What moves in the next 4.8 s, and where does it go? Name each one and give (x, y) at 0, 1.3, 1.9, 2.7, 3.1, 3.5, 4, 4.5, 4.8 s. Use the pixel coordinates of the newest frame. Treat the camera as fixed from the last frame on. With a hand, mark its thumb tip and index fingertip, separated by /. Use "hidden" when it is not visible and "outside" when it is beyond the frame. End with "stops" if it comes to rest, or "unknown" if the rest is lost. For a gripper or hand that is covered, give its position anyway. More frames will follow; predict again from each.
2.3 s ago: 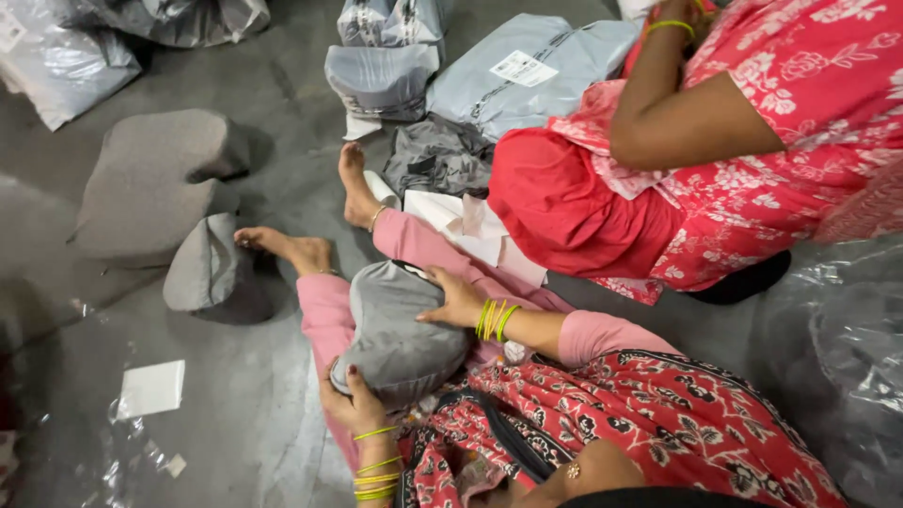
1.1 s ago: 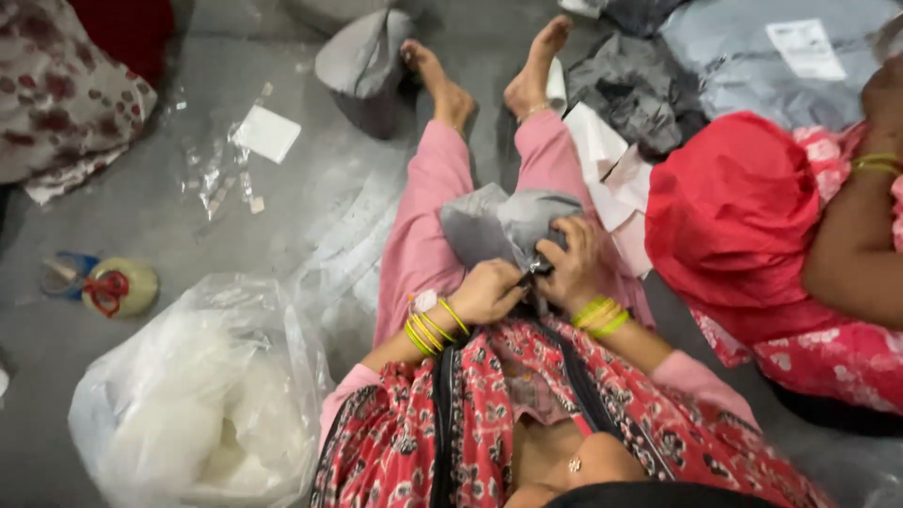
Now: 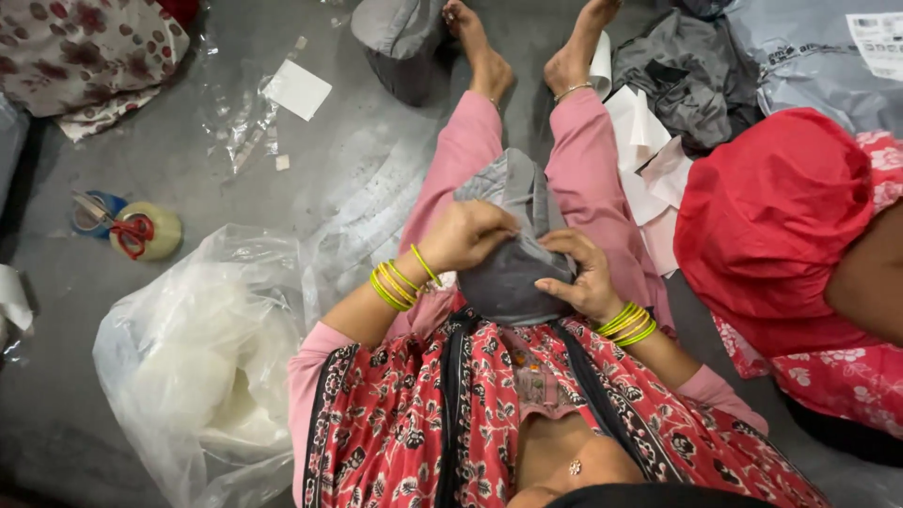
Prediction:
gray neck pillow with zippered cover: (514, 247) (515, 243) (543, 211) (552, 159) (527, 172) (529, 181) (545, 235) (549, 244) (522, 219)
left hand: (508, 238)/(512, 233) (494, 203)/(489, 211) (507, 234)/(494, 222) (508, 164)/(507, 152) (509, 153)/(508, 139) (522, 127)/(517, 133) (541, 205)/(544, 188) (525, 224)/(505, 237) (477, 182)/(472, 190)
right hand: (539, 282)/(545, 247) (537, 243)/(539, 214) (590, 141)/(592, 156) (591, 150)/(624, 118) (538, 145)/(527, 112) (542, 130)/(548, 131) (562, 198)/(568, 192) (555, 184)/(554, 191) (628, 160)/(576, 152)

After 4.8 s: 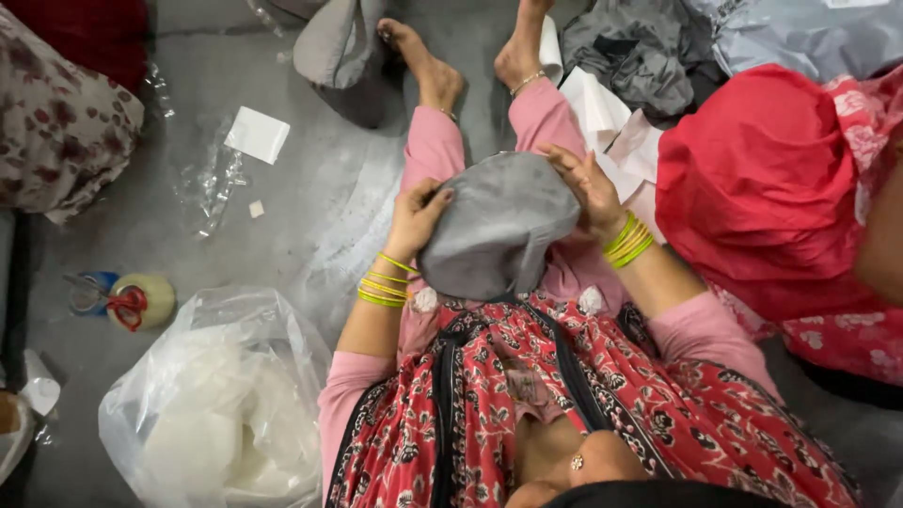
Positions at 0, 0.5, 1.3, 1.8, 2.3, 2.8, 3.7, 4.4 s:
gray neck pillow with zippered cover: (498, 226) (482, 211) (489, 250) (498, 215) (486, 235) (494, 243) (499, 248) (496, 239)
left hand: (449, 198)/(446, 206) (469, 197)/(463, 163) (479, 173)/(477, 150) (500, 249)/(518, 156) (531, 258)/(508, 211) (513, 254)/(512, 250) (508, 224)/(501, 223) (522, 274)/(520, 236)
right hand: (587, 149)/(537, 150) (490, 220)/(516, 135) (536, 216)/(564, 160) (538, 260)/(559, 214) (542, 237)/(530, 207) (537, 267)/(540, 265) (547, 229)/(559, 225) (560, 262)/(546, 211)

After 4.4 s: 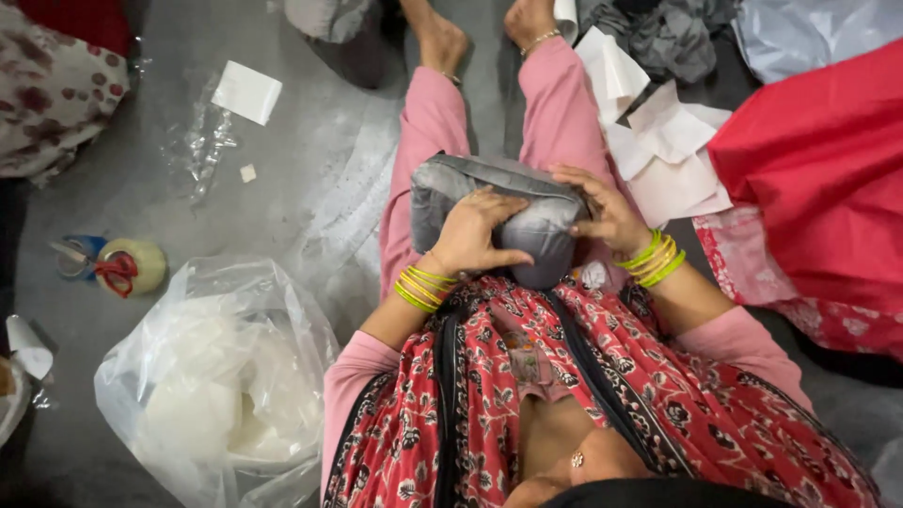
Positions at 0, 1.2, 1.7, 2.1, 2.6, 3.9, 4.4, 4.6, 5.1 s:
gray neck pillow with zippered cover: (501, 216) (503, 174) (505, 221) (501, 248) (539, 210) (503, 198) (494, 200) stops
left hand: (527, 253)/(526, 213) (527, 190)/(494, 92) (524, 200)/(531, 163) (518, 213)/(515, 210) (500, 251)/(504, 239) (521, 231)/(493, 202) (480, 227)/(460, 193) (479, 229)/(461, 217) (443, 237)/(446, 235)
right hand: (566, 241)/(555, 187) (541, 174)/(547, 141) (537, 232)/(549, 229) (555, 234)/(570, 209) (526, 265)/(539, 224) (545, 215)/(557, 152) (510, 221)/(498, 199) (505, 228)/(488, 201) (490, 245)/(489, 222)

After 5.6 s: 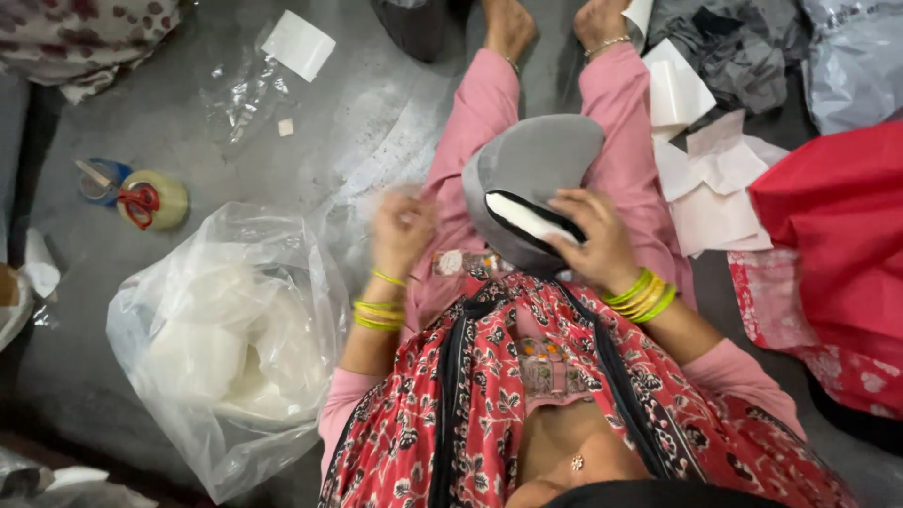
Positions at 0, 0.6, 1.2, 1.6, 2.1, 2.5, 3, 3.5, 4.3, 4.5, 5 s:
gray neck pillow with zippered cover: (532, 190) (565, 165) (580, 188) (573, 189) (578, 183) (580, 180) (572, 181) (582, 180) stops
left hand: (435, 211)/(423, 213) (524, 224)/(511, 196) (597, 196)/(580, 191) (600, 217)/(585, 210) (595, 183)/(584, 179) (601, 198)/(595, 195) (595, 198)/(595, 193) (606, 195)/(600, 191) (604, 209)/(598, 204) (602, 211)/(597, 205) (594, 210)/(589, 204)
right hand: (544, 240)/(553, 206) (643, 198)/(645, 153) (614, 191)/(631, 180) (622, 200)/(632, 193) (609, 207)/(618, 197) (608, 206)/(616, 187) (611, 214)/(619, 204) (618, 202)/(629, 190) (623, 201)/(630, 199) (615, 214)/(622, 211) (613, 211)/(623, 212)

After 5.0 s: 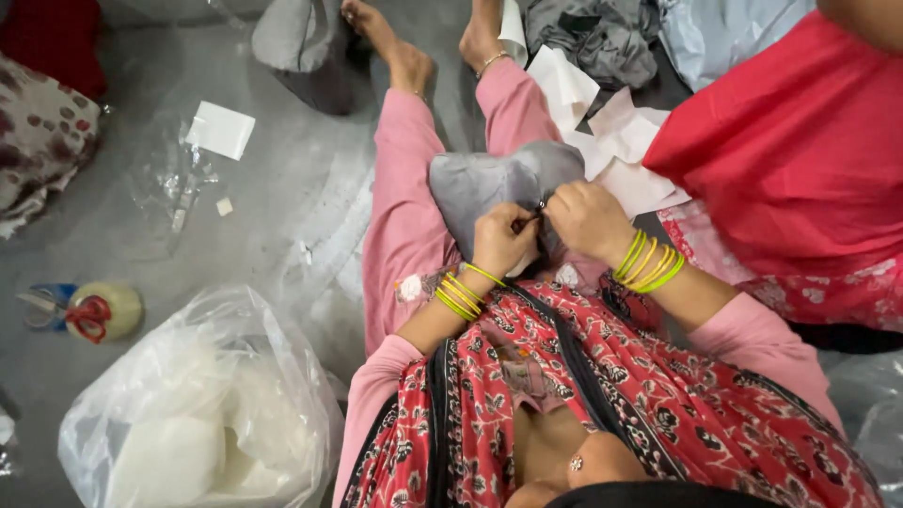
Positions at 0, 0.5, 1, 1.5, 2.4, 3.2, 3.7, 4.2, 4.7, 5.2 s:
left hand: (533, 223)/(528, 218) (535, 228)/(529, 223) (541, 203)/(523, 209) (542, 166)/(529, 172) (536, 238)/(527, 237) (536, 253)/(531, 245) (535, 251)/(518, 250) (533, 252)/(519, 251) (528, 260)/(517, 255) (555, 160)/(536, 164)
right hand: (547, 220)/(556, 219) (545, 227)/(556, 228) (549, 223)/(557, 221) (542, 227)/(549, 224) (539, 227)/(555, 223) (542, 270)/(545, 256) (552, 245)/(531, 232) (545, 250)/(539, 237) (543, 255)/(540, 248) (543, 205)/(546, 202)

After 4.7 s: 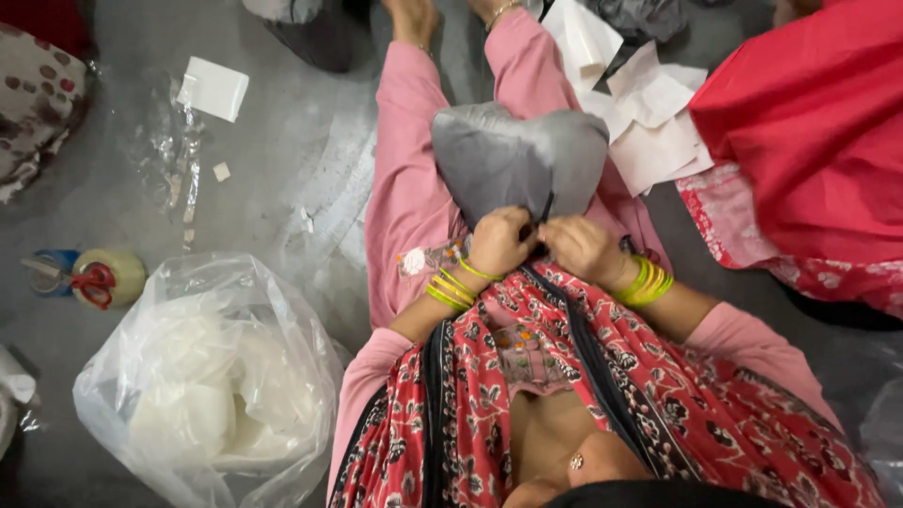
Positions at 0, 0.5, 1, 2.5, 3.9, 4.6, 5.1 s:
gray neck pillow with zippered cover: (519, 165) (512, 155) (517, 153) (523, 151) (526, 127) (509, 116) (493, 172)
left hand: (534, 237)/(523, 231) (564, 128)/(544, 132) (534, 170)/(520, 174) (574, 151)/(552, 152) (574, 148)/(557, 146) (465, 183)/(469, 127) (456, 210)/(451, 135)
right hand: (551, 233)/(547, 225) (551, 179)/(555, 175) (559, 172)/(562, 173) (558, 203)/(566, 204) (556, 211)/(566, 211) (548, 166)/(517, 134) (532, 173)/(535, 110)

